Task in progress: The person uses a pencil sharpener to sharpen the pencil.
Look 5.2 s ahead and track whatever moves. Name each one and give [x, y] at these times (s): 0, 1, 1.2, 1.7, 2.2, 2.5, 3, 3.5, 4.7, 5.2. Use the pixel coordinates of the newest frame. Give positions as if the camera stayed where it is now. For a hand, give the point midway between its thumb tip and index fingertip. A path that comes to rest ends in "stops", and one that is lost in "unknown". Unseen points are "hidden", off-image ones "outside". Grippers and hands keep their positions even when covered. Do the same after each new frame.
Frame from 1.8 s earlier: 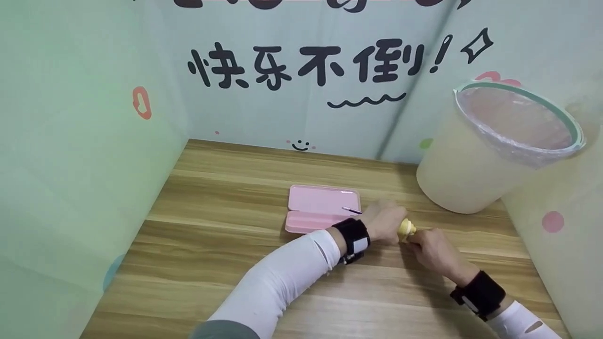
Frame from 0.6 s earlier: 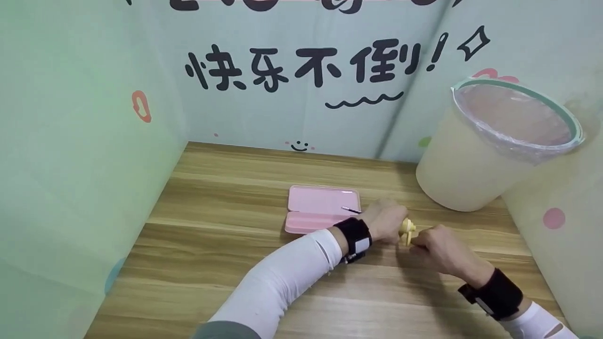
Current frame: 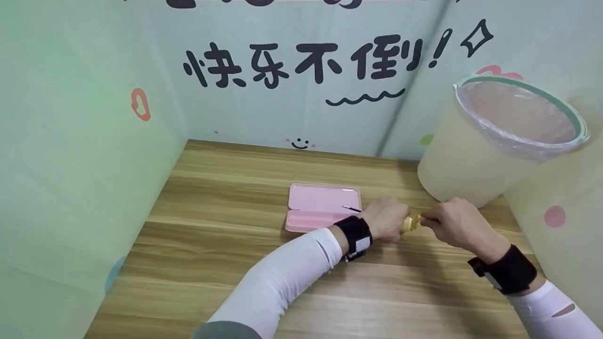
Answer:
right hand: [424, 220] [422, 225] [418, 226] [405, 234] [407, 241] [411, 243] [416, 243] [421, 234] [418, 212] [417, 219]

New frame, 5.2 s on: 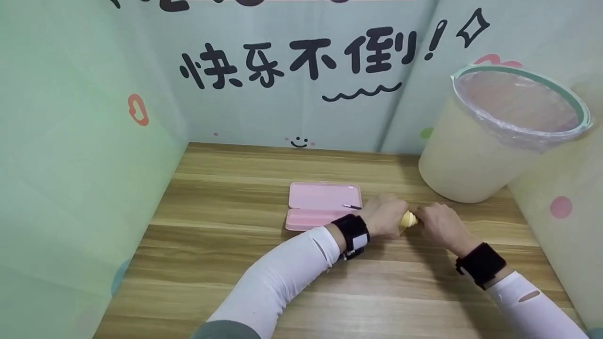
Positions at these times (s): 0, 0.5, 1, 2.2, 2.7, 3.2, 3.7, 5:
right hand: [418, 214] [424, 218] [414, 227] [422, 223] [424, 202] [417, 200] [419, 210] [419, 226]

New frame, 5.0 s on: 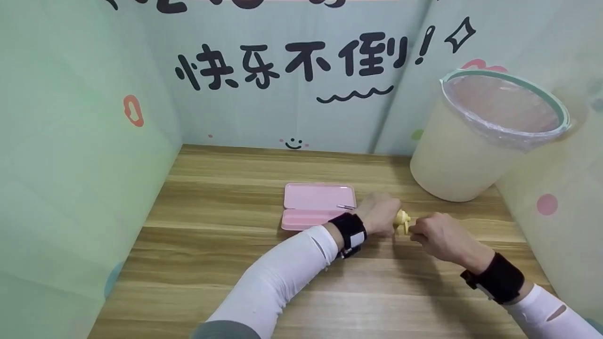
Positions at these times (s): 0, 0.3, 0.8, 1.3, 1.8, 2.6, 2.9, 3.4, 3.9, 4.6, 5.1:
yellow hand-crank pencil sharpener: [399, 218] [395, 217] [397, 217] [396, 218] [396, 219] [397, 217] [397, 217] [397, 217] [397, 218] [388, 217] [377, 215]
dark pencil: [351, 207] [349, 206] [349, 206] [349, 206] [347, 206] [348, 207] [349, 207] [349, 207] [349, 208] [357, 211] [362, 213]
left hand: [386, 217] [384, 216] [385, 216] [385, 215] [384, 216] [384, 215] [386, 216] [385, 216] [385, 216] [371, 201] [354, 208]
right hand: [414, 230] [413, 207] [411, 206] [404, 225] [407, 234] [415, 209] [413, 201] [412, 206] [405, 224] [396, 210] [366, 208]

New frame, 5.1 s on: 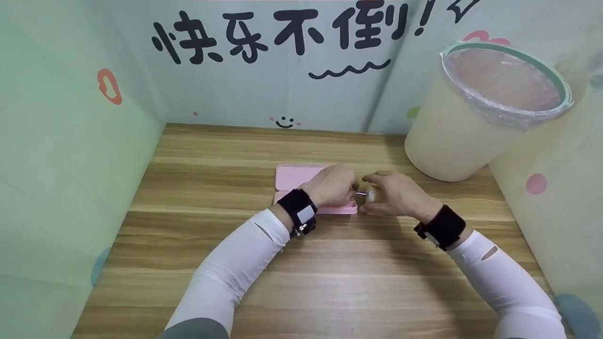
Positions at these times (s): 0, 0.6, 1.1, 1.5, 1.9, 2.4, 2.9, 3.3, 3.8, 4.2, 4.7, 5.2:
yellow hand-crank pencil sharpener: [374, 195] [374, 196] [373, 197] [373, 196] [373, 196] [377, 192] [370, 199] [364, 198] [362, 200] [376, 200] stops
dark pencil: [359, 194] [357, 193] [347, 194] [324, 185] [330, 169] [330, 156] [323, 160] [315, 161] [301, 181] [296, 192] [300, 201] [306, 197]
left hand: [350, 188] [345, 190] [335, 188] [312, 183] [322, 171] [328, 164] [320, 167] [311, 167] [294, 180] [290, 188] [295, 195] [294, 189]
right hand: [362, 188] [363, 195] [363, 195] [363, 194] [363, 194] [366, 192] [361, 197] [358, 195] [352, 193] [339, 206] [333, 216] [334, 210]

